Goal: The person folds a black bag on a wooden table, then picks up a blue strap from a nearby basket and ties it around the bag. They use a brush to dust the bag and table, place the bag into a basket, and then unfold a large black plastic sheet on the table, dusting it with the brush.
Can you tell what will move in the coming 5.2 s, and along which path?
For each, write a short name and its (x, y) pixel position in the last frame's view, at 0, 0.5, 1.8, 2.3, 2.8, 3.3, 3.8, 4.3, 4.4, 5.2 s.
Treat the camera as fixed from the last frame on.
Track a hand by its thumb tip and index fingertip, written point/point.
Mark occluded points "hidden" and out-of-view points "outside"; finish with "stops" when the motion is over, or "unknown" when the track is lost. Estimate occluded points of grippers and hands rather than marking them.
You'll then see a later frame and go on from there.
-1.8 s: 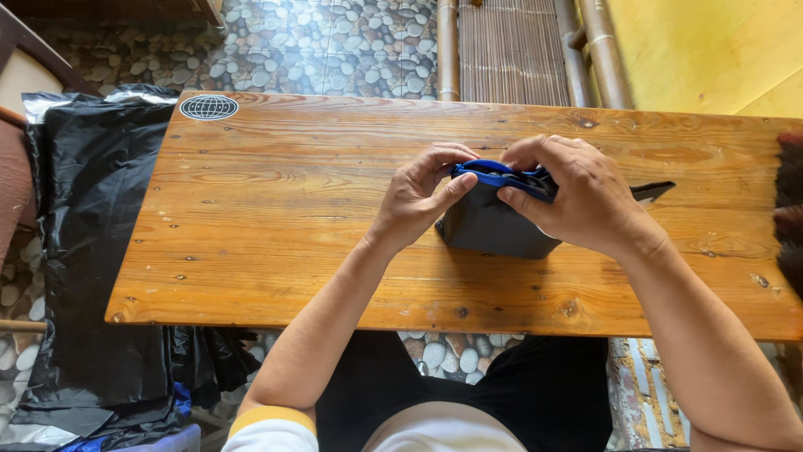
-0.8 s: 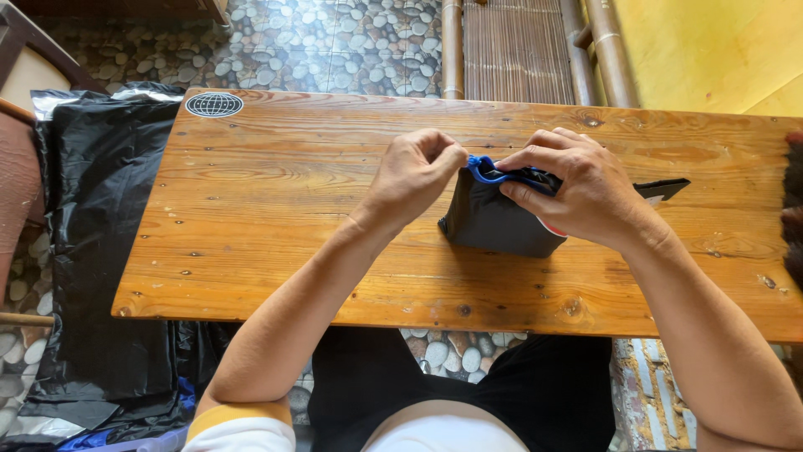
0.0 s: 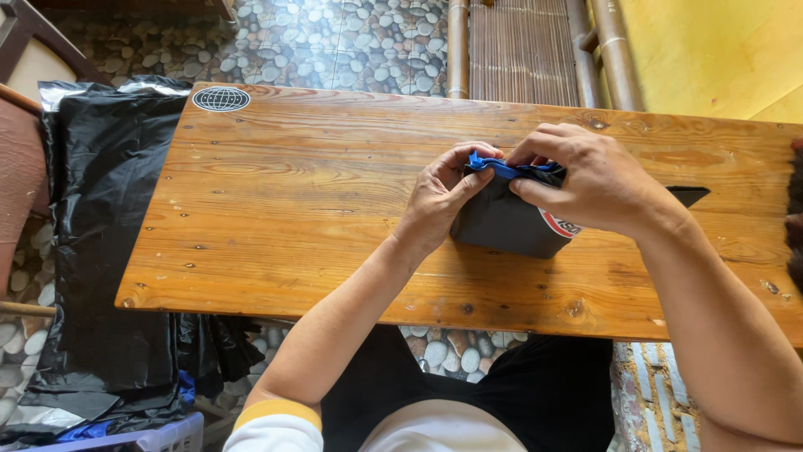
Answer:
left hand: (488, 171)/(492, 156) (471, 163)/(479, 144) (457, 165)/(465, 140) (477, 170)/(478, 148) (482, 173)/(486, 160) (484, 175)/(484, 161) (481, 174)/(482, 164) (472, 164)/(478, 159) (470, 167)/(475, 162) (463, 165)/(472, 157)
right hand: (517, 184)/(508, 170) (497, 169)/(506, 167) (499, 167)/(506, 168) (499, 170)/(497, 157) (467, 161)/(458, 149) (478, 152)/(474, 150) (490, 144)/(465, 126) (512, 151)/(503, 133) (508, 186)/(520, 155) (521, 177)/(521, 173)

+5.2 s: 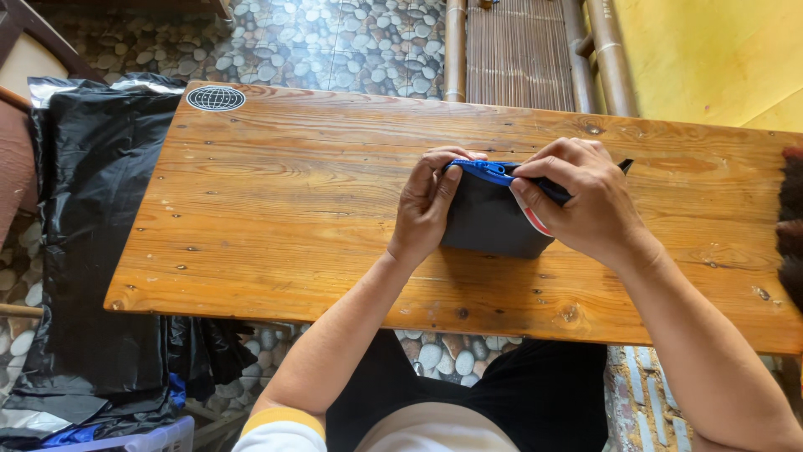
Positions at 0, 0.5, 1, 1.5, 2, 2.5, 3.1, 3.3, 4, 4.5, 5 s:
left hand: (460, 169)/(468, 162) (498, 189)/(505, 173) (504, 180)/(500, 176) (499, 181)/(492, 178) (488, 186)/(494, 155) (475, 182)/(482, 172) (477, 149)/(463, 162) (482, 154)/(459, 171) (485, 194)/(480, 143) (495, 187)/(484, 170) (484, 188)/(475, 174)
right hand: (518, 182)/(518, 178) (511, 183)/(515, 178) (534, 205)/(527, 180) (526, 194)/(525, 165) (520, 192)/(516, 177) (516, 195)/(515, 177) (515, 193)/(514, 187) (515, 193)/(514, 186) (513, 189)/(512, 185) (505, 185)/(505, 165) (478, 177)/(482, 162)

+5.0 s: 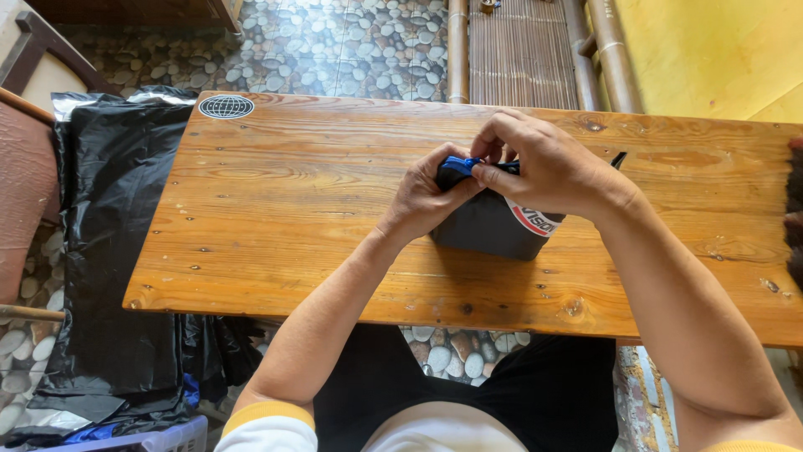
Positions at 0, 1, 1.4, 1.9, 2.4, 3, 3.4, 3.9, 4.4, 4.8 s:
black pouch with blue zipper: (496, 210) (491, 211) (492, 211) (488, 212) (488, 212) (493, 211) (486, 207) (476, 192) stops
left hand: (486, 185)/(477, 171) (490, 184)/(479, 165) (492, 185)/(479, 161) (494, 186)/(481, 159) (490, 187)/(482, 160) (467, 167)/(476, 157) (464, 153)/(475, 150) (445, 155)/(451, 150) (506, 203)/(490, 150) (502, 187)/(480, 163)
right hand: (479, 173)/(482, 159) (485, 157)/(487, 166) (478, 154)/(479, 163) (478, 158)/(480, 157) (487, 169)/(486, 166) (485, 159)/(473, 141) (507, 159)/(494, 143) (523, 191)/(528, 169) (517, 185)/(515, 174) (510, 175)/(510, 166)

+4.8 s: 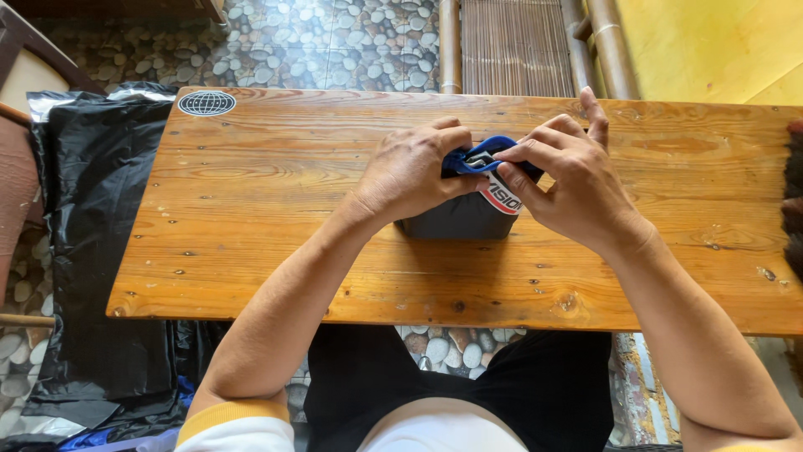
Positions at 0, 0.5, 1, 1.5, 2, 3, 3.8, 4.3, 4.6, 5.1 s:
black pouch with blue zipper: (464, 193) (463, 196) (466, 200) (471, 201) (475, 201) (466, 202) (467, 203) (468, 204) (466, 206) (499, 168)
left hand: (489, 182)/(466, 157) (487, 182)/(458, 164) (481, 181)/(477, 160) (484, 175)/(470, 167) (485, 175)/(469, 175) (449, 162)/(444, 154) (476, 152)/(490, 163) (511, 162)/(549, 158) (524, 165)/(573, 157) (476, 154)/(434, 116)
right hand: (497, 170)/(496, 161) (487, 177)/(487, 171) (498, 178)/(500, 151) (517, 176)/(510, 151) (509, 181)/(505, 160) (492, 175)/(494, 166) (492, 177)/(493, 169) (492, 185)/(512, 139) (494, 196)/(535, 115) (546, 128)/(564, 137)

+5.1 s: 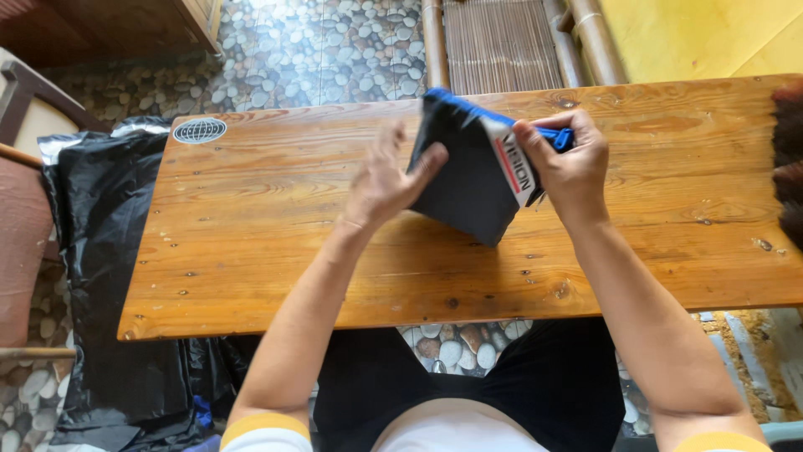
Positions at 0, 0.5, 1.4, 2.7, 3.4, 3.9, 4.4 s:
black pouch with blue zipper: (474, 167) (496, 167) (493, 166) (500, 176) (491, 177) (510, 145) (532, 195)
feather duster with orange handle: (788, 176) (788, 176) (788, 176) outside (563, 222) (662, 187) (596, 236)
left hand: (447, 156)/(408, 123) (465, 123)/(430, 105) (456, 121)/(452, 132) (450, 131)/(458, 137) (447, 134)/(456, 145) (475, 160)/(470, 119) (475, 218)/(509, 229)
right hand: (515, 124)/(535, 131) (536, 123)/(528, 151) (547, 121)/(533, 132) (802, 239)/outside (599, 286)/(594, 253) (677, 252)/(663, 248) (649, 311)/(636, 265)

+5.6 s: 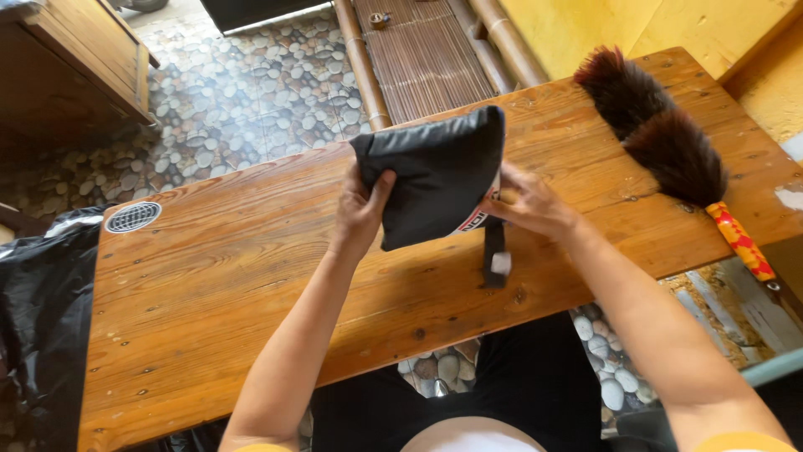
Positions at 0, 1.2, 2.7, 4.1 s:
black pouch with blue zipper: (432, 176) (425, 186) (425, 187) (470, 183)
feather duster with orange handle: (680, 156) (680, 156) (622, 150) (668, 149)
left hand: (389, 176)/(383, 161) (408, 198)/(378, 160) (382, 184)/(345, 166) (417, 219)/(439, 203)
right hand: (478, 207)/(484, 180) (481, 158)/(498, 177) (650, 196)/(654, 174) (600, 164)/(583, 129)

